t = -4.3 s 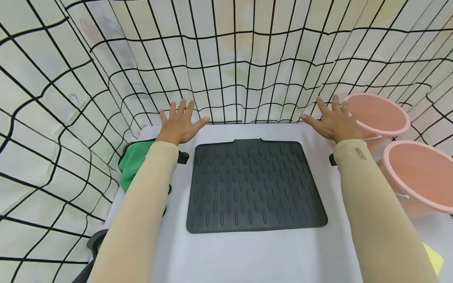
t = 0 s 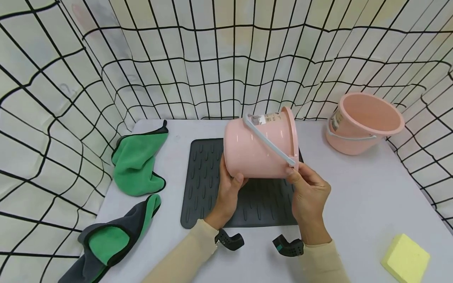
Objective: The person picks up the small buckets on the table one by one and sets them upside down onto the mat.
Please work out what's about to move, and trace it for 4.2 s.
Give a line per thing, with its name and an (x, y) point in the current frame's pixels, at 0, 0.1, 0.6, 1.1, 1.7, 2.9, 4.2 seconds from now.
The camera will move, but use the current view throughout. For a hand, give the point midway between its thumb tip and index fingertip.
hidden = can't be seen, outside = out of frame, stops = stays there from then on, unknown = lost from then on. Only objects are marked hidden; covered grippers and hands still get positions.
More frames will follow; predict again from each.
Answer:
small pink plastic bucket: (261, 145) (260, 147) (255, 150) (251, 150) (244, 151) (225, 147) (196, 138)
left hand: (224, 161) (224, 160) (223, 160) (220, 160) (214, 160) (188, 149) (180, 137)
right hand: (280, 164) (278, 165) (272, 170) (267, 171) (259, 174) (251, 166) (219, 150)

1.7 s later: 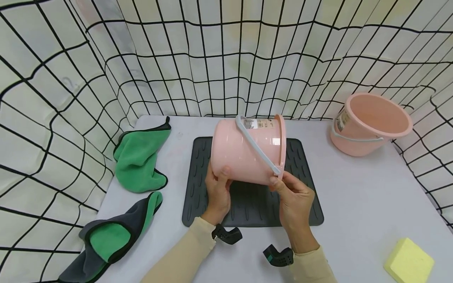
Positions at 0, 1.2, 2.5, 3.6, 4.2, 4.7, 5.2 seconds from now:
small pink plastic bucket: (249, 151) (230, 147) (200, 136) (203, 139) (210, 139) stops
left hand: (218, 159) (192, 148) (184, 135) (198, 136) (206, 137) (208, 138) (213, 138)
right hand: (264, 174) (256, 166) (223, 149) (222, 148) (226, 147) (225, 149) (229, 146)

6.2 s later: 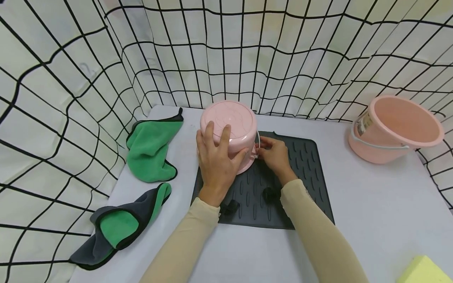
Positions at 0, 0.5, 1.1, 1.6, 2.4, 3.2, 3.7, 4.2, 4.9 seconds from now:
left hand: (230, 137) (230, 137) (230, 138) (229, 138) (258, 141) (299, 162) (303, 167) unknown
right hand: (249, 142) (250, 144) (248, 145) (247, 146) (357, 124) (395, 134) (392, 141) (390, 140) (386, 134)

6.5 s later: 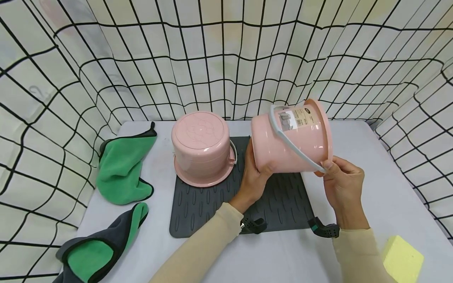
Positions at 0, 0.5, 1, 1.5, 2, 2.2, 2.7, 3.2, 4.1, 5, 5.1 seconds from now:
small pink plastic bucket: (292, 139) (291, 147) (288, 151) (286, 151) (284, 151) (284, 151) (284, 152) (282, 151) (279, 150) (271, 146) (270, 145)
right hand: (313, 156) (308, 166) (303, 170) (300, 172) (298, 174) (298, 175) (306, 173) (301, 177) (294, 177) (285, 174) (285, 174)

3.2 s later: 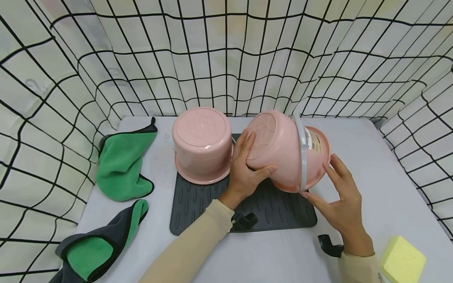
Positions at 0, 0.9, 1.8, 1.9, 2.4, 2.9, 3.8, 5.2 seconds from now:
small pink plastic bucket: (286, 151) (283, 149) (274, 145) stops
left hand: (254, 147) (263, 149) (263, 144) (264, 144) (266, 143) (271, 140) stops
right hand: (305, 178) (297, 177) (287, 173) (288, 173) (289, 171) stops

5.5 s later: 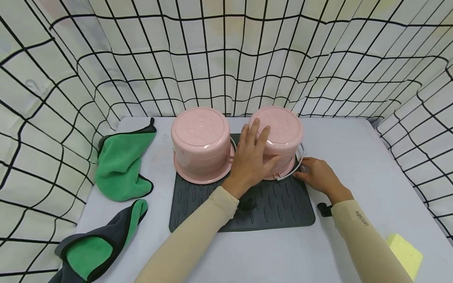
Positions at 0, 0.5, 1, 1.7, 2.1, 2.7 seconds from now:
left hand: (265, 142) (261, 146) (257, 158) (201, 170) (174, 171) (169, 173)
right hand: (286, 169) (289, 168) (294, 156) (303, 156) (306, 159) (307, 162)

